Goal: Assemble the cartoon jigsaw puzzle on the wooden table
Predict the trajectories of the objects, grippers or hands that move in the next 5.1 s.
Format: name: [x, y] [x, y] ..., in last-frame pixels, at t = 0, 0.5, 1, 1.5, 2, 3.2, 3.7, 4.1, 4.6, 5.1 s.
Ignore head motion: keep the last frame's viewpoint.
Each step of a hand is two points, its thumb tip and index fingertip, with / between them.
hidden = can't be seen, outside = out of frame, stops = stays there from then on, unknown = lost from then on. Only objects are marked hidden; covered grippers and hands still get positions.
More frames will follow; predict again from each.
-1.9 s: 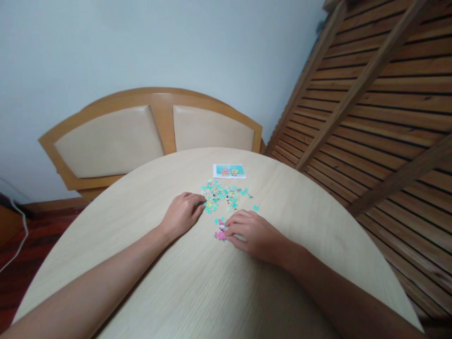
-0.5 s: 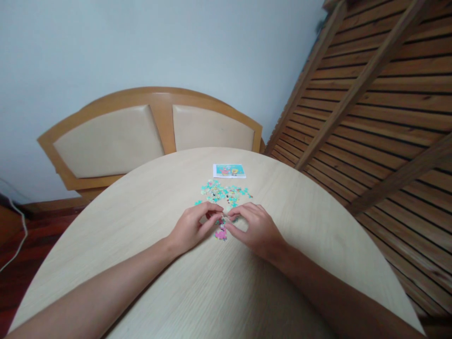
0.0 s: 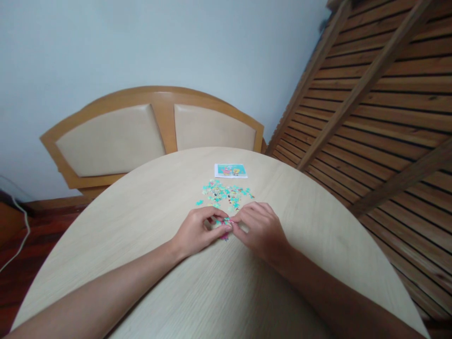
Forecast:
pink and teal puzzle piece: [227, 221] [221, 223] [221, 227] [221, 228] [219, 229] hidden hidden hidden hidden hidden
blue and pink puzzle piece: hidden hidden hidden hidden hidden [237, 223] [233, 231] [232, 233] [235, 237] [235, 237]
left hand: [231, 225]/[228, 220] [221, 226]/[224, 220] [219, 233]/[227, 229] [220, 235]/[227, 232] [219, 233]/[225, 232] [219, 241]/[229, 236] [219, 241]/[229, 236] [220, 241]/[229, 236] [220, 239]/[232, 236] [222, 248]/[234, 241]
right hand: [234, 220]/[234, 225] [229, 229]/[230, 229] [226, 238]/[225, 236] [226, 237]/[226, 237] [227, 236]/[227, 238] [237, 226]/[235, 222] [232, 234]/[232, 231] [230, 237]/[230, 233] [247, 204]/[245, 206] [240, 215]/[237, 210]

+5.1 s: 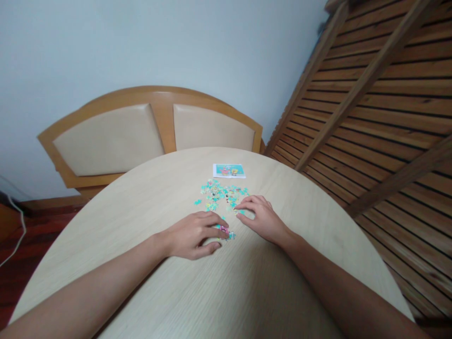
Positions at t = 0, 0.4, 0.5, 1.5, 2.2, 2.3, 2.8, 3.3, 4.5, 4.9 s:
yellow puzzle piece: hidden hidden hidden [244, 215] [244, 215] [244, 215] [239, 216] [234, 216] stops
left hand: [219, 247]/[231, 240] [220, 249]/[232, 240] [220, 249]/[232, 240] [208, 211]/[214, 208] [213, 217]/[219, 213] [212, 216]/[217, 210] [218, 234]/[225, 229] [221, 241]/[228, 235] stops
right hand: [238, 214]/[235, 209] [241, 217]/[231, 220] [241, 217]/[231, 221] [249, 210]/[241, 209] [232, 223]/[228, 207] [232, 222]/[230, 206] [233, 224]/[226, 209] [239, 218]/[228, 216] [232, 221]/[226, 219] [231, 221]/[226, 216]

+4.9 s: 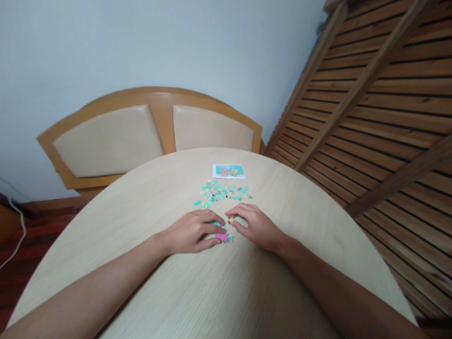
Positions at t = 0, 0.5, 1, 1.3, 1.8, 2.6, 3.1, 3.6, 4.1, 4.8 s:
teal puzzle piece with pink tab: hidden hidden hidden hidden hidden [242, 191] [243, 191] [239, 194] [230, 215] [227, 219]
left hand: [221, 242]/[228, 236] [215, 220]/[221, 211] [213, 219]/[219, 209] [214, 221]/[221, 210] [217, 224]/[223, 211] [218, 228]/[224, 217] [218, 228]/[225, 218] [217, 228]/[225, 220] [224, 224]/[227, 218] [223, 217]/[227, 219]
right hand: [231, 221]/[225, 217] [231, 221]/[226, 217] [235, 215]/[230, 211] [238, 216]/[232, 200] [236, 211]/[233, 200] [240, 193]/[236, 191] [242, 193]/[240, 190] [240, 197]/[235, 192] [233, 214]/[230, 206] [229, 221]/[226, 216]

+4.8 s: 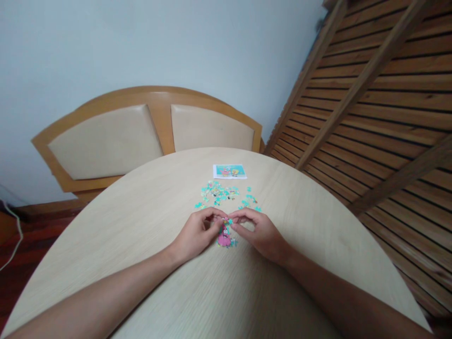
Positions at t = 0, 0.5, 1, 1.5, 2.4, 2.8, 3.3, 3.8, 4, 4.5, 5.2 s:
left hand: [226, 220]/[229, 221] [230, 223]/[228, 225] [233, 229]/[228, 230] [226, 234]/[231, 222] [228, 243]/[232, 229] [226, 243]/[233, 227] [228, 242]/[233, 230] [228, 243]/[233, 237] [227, 243]/[234, 236] [229, 246]/[234, 236] [225, 240]/[233, 233]
right hand: [231, 223]/[228, 218] [234, 220]/[231, 214] [233, 221]/[227, 219] [236, 222]/[230, 220] [235, 229]/[227, 229] [236, 232]/[227, 225] [233, 233]/[229, 224] [232, 233]/[230, 221] [237, 228]/[231, 217] [237, 212]/[232, 200] [233, 193]/[233, 192]

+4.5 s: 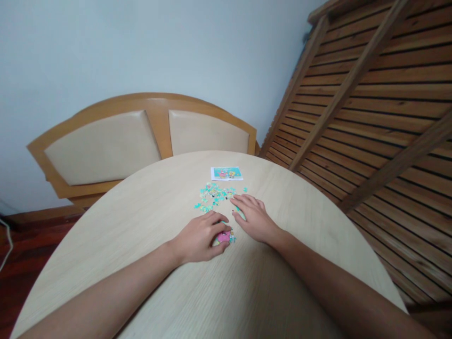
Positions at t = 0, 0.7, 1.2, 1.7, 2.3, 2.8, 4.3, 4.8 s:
light blue puzzle piece: hidden [231, 195] [229, 195] [232, 225] [228, 235] [230, 235] [224, 239] [222, 239]
left hand: [227, 243]/[232, 234] [224, 238]/[231, 231] [224, 233]/[230, 226] [223, 234]/[231, 224] [223, 234]/[231, 228] [222, 234]/[231, 227] [218, 230]/[230, 225] [215, 218]/[223, 212]
right hand: [235, 212]/[229, 200] [230, 194]/[230, 194] [230, 196]/[227, 195] [232, 227]/[229, 226] [230, 235]/[224, 234] [234, 235]/[228, 233] [225, 242]/[227, 241] [225, 242]/[223, 240]

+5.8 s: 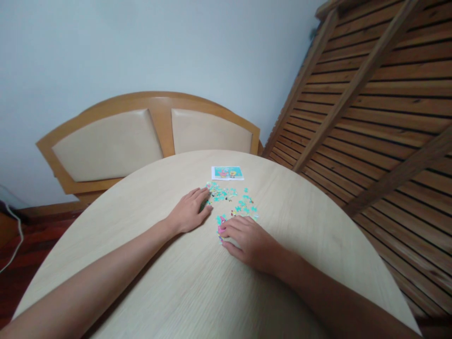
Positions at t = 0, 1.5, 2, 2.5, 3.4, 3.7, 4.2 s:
teal and white puzzle piece: hidden [192, 191] [189, 196] [207, 203] [217, 224] [218, 226] [217, 227]
left hand: [211, 206]/[211, 191] [191, 198]/[193, 191] [190, 198]/[190, 198] [206, 202]/[208, 203] [218, 221]/[218, 225] [218, 224]/[219, 226] [215, 225]/[217, 228]

